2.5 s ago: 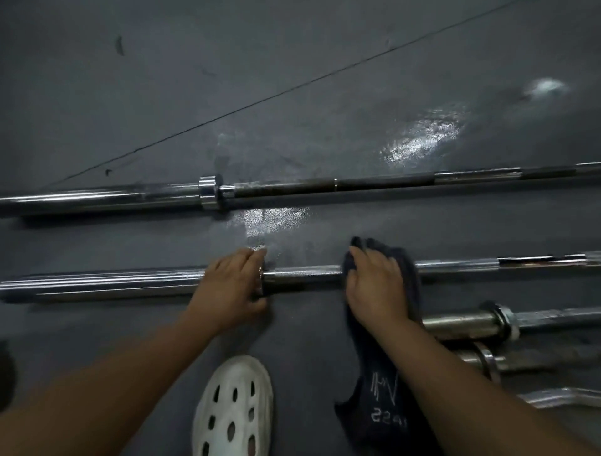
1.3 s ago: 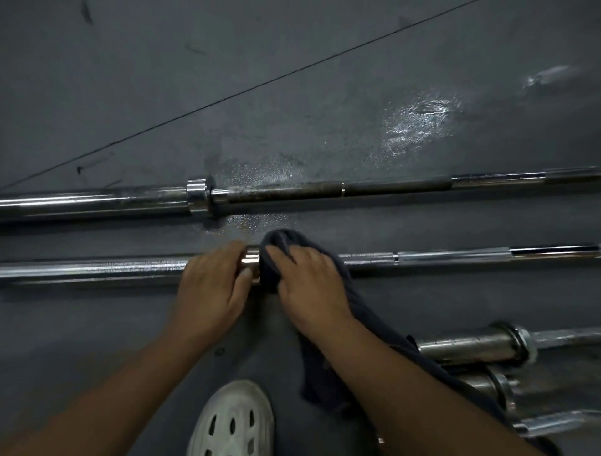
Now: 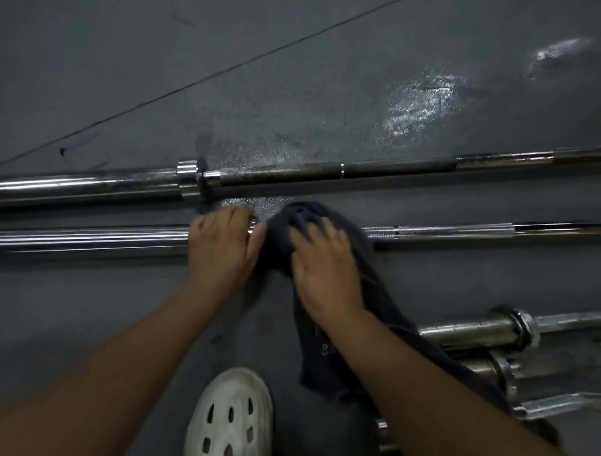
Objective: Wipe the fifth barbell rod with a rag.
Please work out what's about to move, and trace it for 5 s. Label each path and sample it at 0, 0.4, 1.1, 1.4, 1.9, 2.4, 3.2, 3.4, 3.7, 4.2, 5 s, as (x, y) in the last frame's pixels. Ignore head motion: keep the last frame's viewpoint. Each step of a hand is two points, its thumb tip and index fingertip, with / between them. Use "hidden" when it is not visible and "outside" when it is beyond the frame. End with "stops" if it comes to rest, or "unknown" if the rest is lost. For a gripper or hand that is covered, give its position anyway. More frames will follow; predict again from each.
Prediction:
dark blue rag: (352, 315) (349, 289) (398, 357) (404, 354) (332, 320) (339, 319) (364, 347) (406, 361) (334, 308) (337, 320) (337, 337)
long all-chrome barbell: (300, 236) (299, 227) (295, 297) (298, 290) (290, 245) (302, 255) (293, 313) (289, 308) (283, 262) (273, 241) (273, 261)
left hand: (259, 221)/(247, 217) (255, 210)/(246, 214) (226, 302)/(229, 293) (247, 284)/(242, 276) (233, 236)/(228, 226) (224, 279)/(224, 273) (225, 313)/(228, 318) (239, 295)/(238, 291) (218, 238)/(220, 239) (222, 222)/(213, 222) (212, 222)/(209, 229)
right hand: (299, 254)/(296, 235) (387, 234)/(389, 220) (317, 311)/(312, 300) (292, 305)/(303, 296) (315, 238)/(319, 239) (348, 252)/(348, 257) (372, 313)/(368, 306) (329, 307)/(329, 308) (349, 249)/(350, 253) (245, 278)/(248, 262) (251, 309)/(240, 285)

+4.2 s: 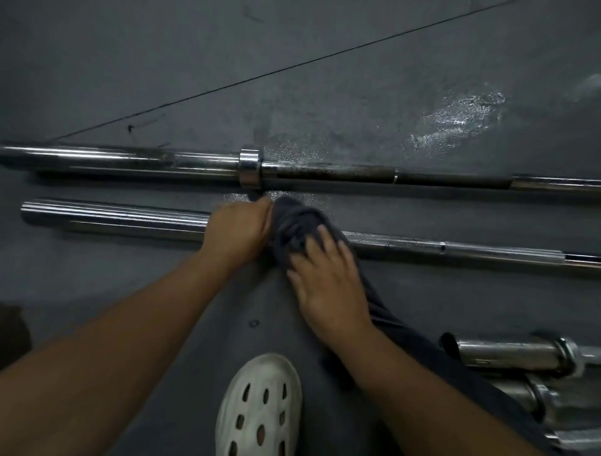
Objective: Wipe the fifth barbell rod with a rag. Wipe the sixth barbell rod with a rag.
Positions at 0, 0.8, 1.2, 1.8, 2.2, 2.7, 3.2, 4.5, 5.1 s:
dark blue rag: (380, 320) (379, 337) (379, 321) (402, 341) (430, 361) (396, 341) (499, 429) hidden (539, 393)
long all-chrome barbell: (310, 237) (308, 256) (306, 239) (302, 270) (317, 280) (337, 288) (366, 284) outside (491, 325)
left hand: (274, 211)/(264, 210) (267, 210)/(262, 216) (270, 225)/(266, 224) (270, 249)/(271, 251) (301, 254)/(292, 255) (301, 294)/(294, 280) (308, 325)/(302, 288) unknown
right hand: (293, 267)/(295, 253) (295, 299)/(285, 274) (312, 267)/(312, 243) (331, 285)/(325, 263) (360, 313)/(349, 285) (434, 305)/(426, 288) (402, 378)/(388, 376) outside (562, 289)/(561, 297)

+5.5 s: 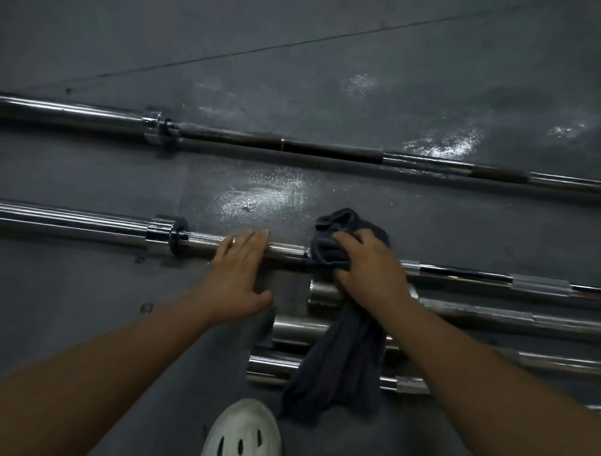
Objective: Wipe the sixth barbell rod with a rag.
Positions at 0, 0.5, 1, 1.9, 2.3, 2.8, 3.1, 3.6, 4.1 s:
dark blue rag: (347, 324) (367, 339) (433, 319) (522, 291) (565, 313) outside outside outside outside
long all-chrome barbell: (296, 253) (341, 261) (391, 264) (443, 273) (494, 270) (494, 270) (494, 270) (533, 280) (570, 281)
left hand: (270, 293)/(266, 229) (271, 307)/(288, 248) (381, 281)/(361, 242) (480, 306)/(458, 258) (546, 362)/(525, 300) outside outside outside/(573, 279) outside/(597, 270)
right hand: (338, 271)/(337, 235) (393, 276)/(384, 248) (478, 272)/(475, 260) (495, 300)/(496, 266) (585, 316)/(575, 287) outside outside outside/(600, 283) outside

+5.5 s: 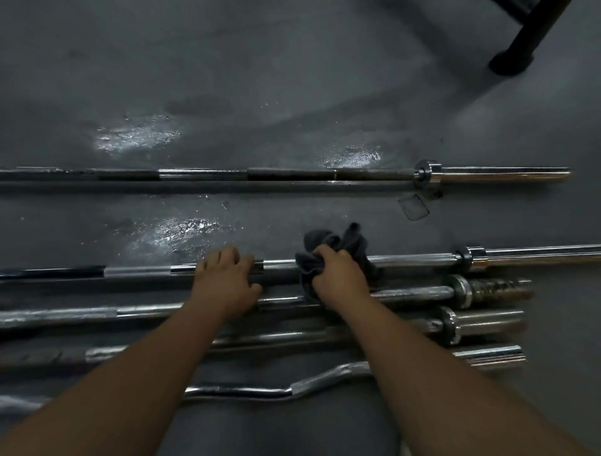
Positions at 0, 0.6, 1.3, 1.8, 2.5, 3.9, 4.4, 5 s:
dark blue rag: (324, 263) (453, 346) (544, 368) (473, 253) (429, 246) (404, 240) (400, 259) (401, 254)
long all-chrome barbell: (277, 265) (393, 194) stops
long barbell with dark grips: (282, 175) (282, 175) (282, 175) (282, 175) (368, 173) (353, 172) (359, 206) (352, 161)
left hand: (258, 285)/(251, 255) (388, 308)/(403, 327) (576, 293)/(570, 306) (480, 239)/(474, 226) (362, 186)/(353, 164) (336, 178)/(325, 172) (344, 197)/(321, 209) (338, 153)/(324, 162)
right hand: (319, 274)/(313, 255) (457, 359)/(453, 310) (588, 303)/(575, 266) (516, 201)/(480, 203) (443, 176)/(447, 165) (400, 182)/(393, 164) (387, 213)/(379, 189) (402, 208)/(408, 189)

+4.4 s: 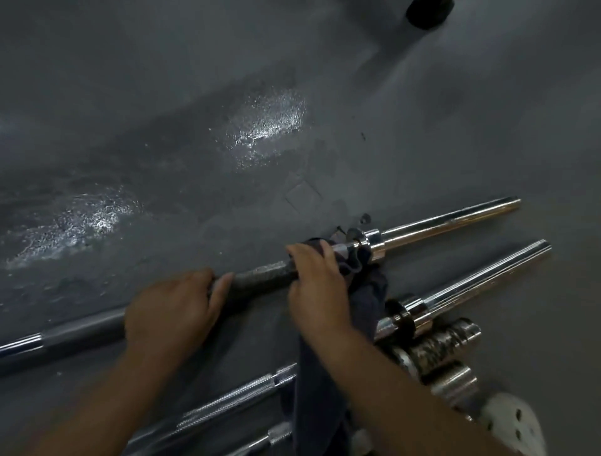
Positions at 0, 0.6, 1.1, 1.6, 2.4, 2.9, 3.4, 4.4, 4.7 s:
dark blue rag: (324, 362) (327, 332) (322, 333) (315, 355) (314, 341) (316, 339) (326, 344) (305, 332) (287, 339)
long barbell with dark grips: (258, 278) (234, 209) (243, 270) (246, 329) (219, 262) (218, 270) (213, 307) (216, 246) (203, 225)
left hand: (230, 277)/(200, 297) (208, 202)/(192, 212) (200, 260)/(197, 263) (243, 371)/(222, 325) (207, 260)/(203, 235) (211, 289)/(212, 258) (221, 360)/(226, 297) (191, 266)/(186, 243) (191, 248)/(172, 238)
right hand: (299, 282)/(285, 245) (321, 261)/(325, 228) (337, 246)/(328, 223) (279, 335)/(262, 313) (260, 259)/(265, 243) (315, 261)/(316, 227) (264, 308)/(256, 271) (282, 249)/(263, 216) (225, 255)/(210, 205)

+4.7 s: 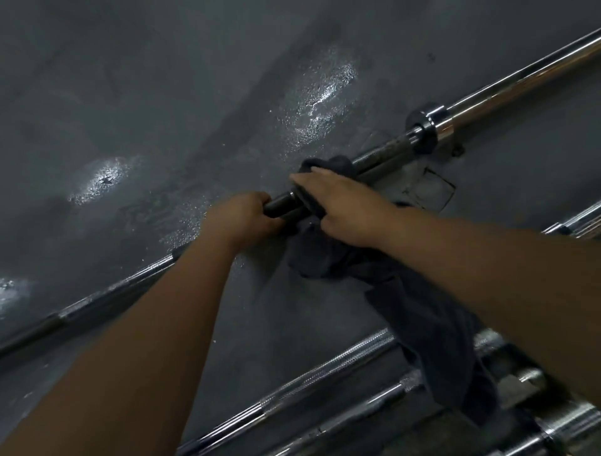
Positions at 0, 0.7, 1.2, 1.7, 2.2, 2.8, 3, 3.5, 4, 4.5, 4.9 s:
dark blue rag: (399, 291) (413, 296) (412, 309) (418, 302) (404, 279) (394, 278) (404, 289) (397, 299) (399, 298) (396, 286) (398, 274)
long barbell with dark grips: (291, 200) (319, 221) (315, 258) (354, 288) (329, 236) (318, 229) (332, 246) (307, 250) (310, 250) (328, 231) (317, 193)
left hand: (286, 224)/(268, 220) (300, 261)/(279, 232) (301, 254)/(293, 269) (330, 320)/(312, 299) (301, 255)/(280, 255) (289, 241)/(275, 249) (316, 277)/(287, 260) (316, 289)/(287, 254) (308, 312)/(284, 240) (306, 276)/(280, 236) (285, 240)/(265, 208)
right hand: (318, 223)/(292, 180) (370, 197)/(386, 175) (355, 252)/(350, 229) (429, 250)/(424, 230) (408, 201)/(403, 183) (377, 213)/(366, 196) (390, 212)/(385, 207) (361, 242)/(350, 210) (371, 246)/(356, 212) (377, 211)/(374, 186) (365, 202)/(351, 175)

